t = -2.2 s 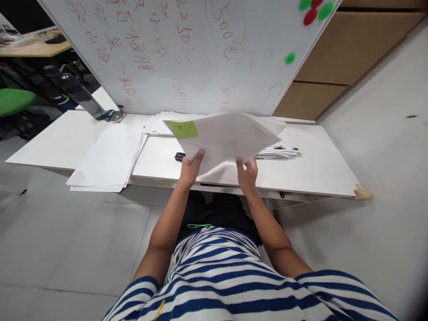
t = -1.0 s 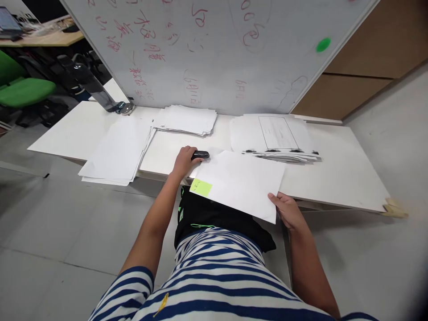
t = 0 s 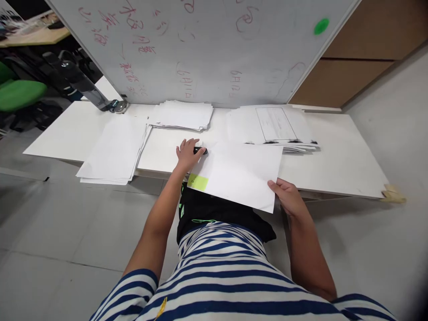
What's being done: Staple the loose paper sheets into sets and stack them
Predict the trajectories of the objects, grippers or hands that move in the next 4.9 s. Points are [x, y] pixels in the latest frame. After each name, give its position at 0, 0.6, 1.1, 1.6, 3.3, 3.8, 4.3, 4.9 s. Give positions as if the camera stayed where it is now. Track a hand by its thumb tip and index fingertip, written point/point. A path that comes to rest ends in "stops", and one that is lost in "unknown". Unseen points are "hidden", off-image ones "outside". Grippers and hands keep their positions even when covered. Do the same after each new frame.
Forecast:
paper set with green sticky note: [237, 174] [254, 137] [140, 129] [123, 145] stops
left hand: [203, 148]/[200, 141] [189, 149]/[186, 141] [192, 152]/[188, 147] [194, 152]/[190, 149] unknown
right hand: [268, 181]/[264, 177] [276, 166]/[274, 160] [137, 150]/[143, 150] [114, 164]/[106, 170] [248, 154]/[260, 140] [248, 153]/[259, 140] [253, 151]/[258, 142] [254, 141]/[254, 135]

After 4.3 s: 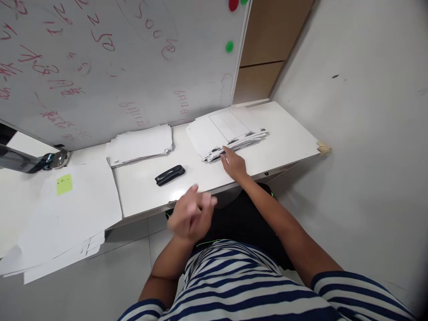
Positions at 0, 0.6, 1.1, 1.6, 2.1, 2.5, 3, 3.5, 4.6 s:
paper set with black-framed cover page: [229, 126] [227, 126] [229, 125] [228, 127] [227, 126] [228, 127] [228, 116] [237, 109] [240, 122]
left hand: [212, 192]/[206, 179] [207, 172]/[205, 175] [203, 168]/[203, 172] [204, 168]/[203, 172] [203, 167]/[203, 171] [203, 167]/[203, 172] [203, 167]/[202, 171] [203, 168]/[203, 170] [210, 145]/[208, 142]
right hand: [223, 156]/[223, 147] [220, 146]/[217, 141] [223, 143]/[220, 142] [219, 144]/[216, 147] [225, 134]/[230, 144] [232, 132]/[230, 138] [244, 120]/[240, 112] [250, 129]/[250, 113] [219, 137]/[220, 130]

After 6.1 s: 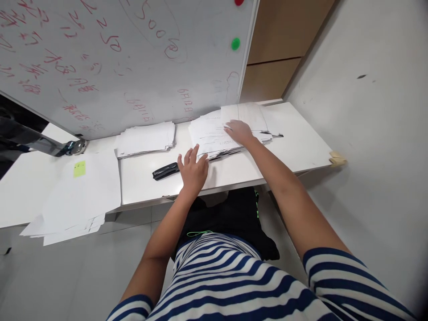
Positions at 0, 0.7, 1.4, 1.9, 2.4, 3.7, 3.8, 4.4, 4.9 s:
paper set with black-framed cover page: [244, 120] [235, 130] [227, 136] [228, 167] [223, 183] [216, 191] [217, 191] [214, 190] [220, 194]
left hand: [208, 159]/[207, 153] [219, 164]/[223, 162] [205, 171]/[208, 173] [214, 208]/[207, 203] [191, 194]/[193, 194] [194, 203]/[194, 202] [194, 204]/[195, 203] [190, 203]/[190, 201] [195, 201]/[193, 198]
right hand: [226, 129]/[226, 125] [225, 129]/[225, 125] [250, 98]/[247, 97] [206, 191]/[202, 184] [199, 206]/[192, 199] [229, 162]/[223, 155] [227, 159]/[221, 153] [278, 168]/[282, 159] [250, 193]/[248, 195]

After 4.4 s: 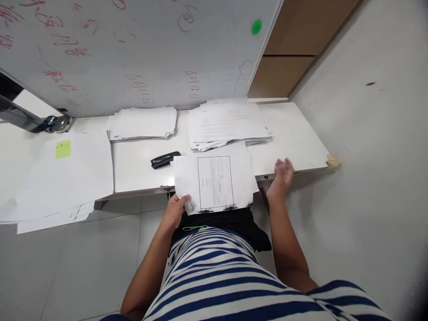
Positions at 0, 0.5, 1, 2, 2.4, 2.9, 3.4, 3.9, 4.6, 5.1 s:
paper set with black-framed cover page: [215, 182] [223, 187] [219, 197] [202, 148] [198, 152] [226, 158] [219, 166] [222, 163] [208, 168] [208, 164]
left hand: [190, 194]/[189, 192] [196, 192]/[192, 190] [190, 193]/[190, 193] [170, 162]/[165, 158] [173, 163]/[167, 157] [174, 161]/[166, 151] [171, 163]/[168, 157] [169, 164]/[166, 158] [168, 154]/[166, 153] [179, 146]/[173, 143]
right hand: [283, 164]/[286, 155] [252, 188]/[248, 190] [251, 186]/[250, 190] [232, 152]/[234, 147] [230, 159]/[233, 155] [254, 164]/[256, 159] [245, 170]/[247, 165] [247, 170]/[249, 164] [233, 162]/[232, 158] [234, 162]/[231, 158]

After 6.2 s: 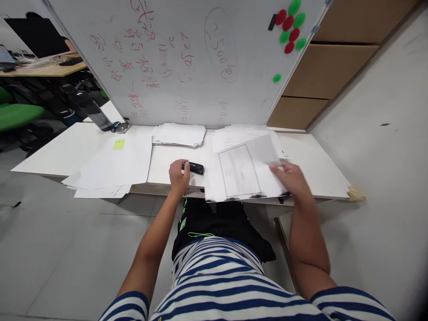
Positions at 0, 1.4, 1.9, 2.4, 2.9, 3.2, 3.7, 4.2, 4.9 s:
paper set with black-framed cover page: [241, 169] [116, 167] [118, 163] [114, 162] stops
small white paper set: hidden [248, 141] [248, 141] [250, 140] [286, 124] [341, 159] [266, 143] [248, 151] [242, 178]
left hand: [186, 162]/[188, 161] [109, 181]/[87, 188] [152, 166]/[136, 161] [181, 167]/[174, 158] [240, 157]/[239, 150] [247, 156]/[250, 149] [254, 170]/[255, 164] [227, 159]/[232, 160] [223, 173]/[225, 171]
right hand: [270, 166]/[269, 165] [247, 165]/[245, 163] [248, 164]/[245, 162] [239, 140]/[242, 131] [296, 130]/[300, 123] [351, 173]/[355, 163] [255, 151]/[250, 143] [237, 164]/[233, 152] [251, 167]/[248, 154]

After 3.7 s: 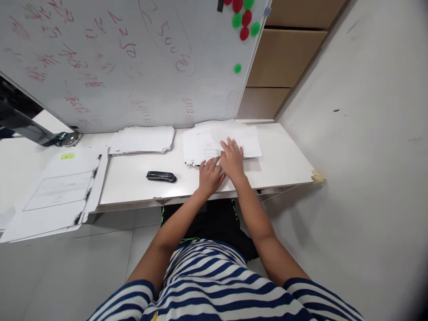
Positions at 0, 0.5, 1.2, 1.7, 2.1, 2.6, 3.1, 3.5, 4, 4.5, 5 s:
black stapler: [161, 177] [161, 177] [161, 177] [161, 177] [161, 177] [161, 177] [163, 175] [163, 177] [146, 179] [149, 178] [144, 180]
small white paper set: [234, 143] [218, 152] [212, 185] [202, 176] [202, 178] [202, 180] [206, 184] [194, 189] [175, 181] stops
left hand: [225, 172]/[226, 166] [196, 165]/[203, 164] [192, 183]/[196, 180] [183, 182]/[180, 182] [184, 185]/[185, 186] [183, 190]/[183, 192] [167, 179]/[162, 170] [167, 180]/[162, 171] [152, 181]/[147, 171] [150, 157]/[149, 157] [155, 160]/[152, 163]
right hand: [224, 153]/[219, 144] [209, 167]/[204, 155] [217, 175]/[212, 161] [217, 178]/[217, 171] [217, 179]/[217, 173] [216, 184]/[217, 185] [219, 189]/[221, 185] [208, 190]/[209, 185] [191, 177]/[189, 174] stops

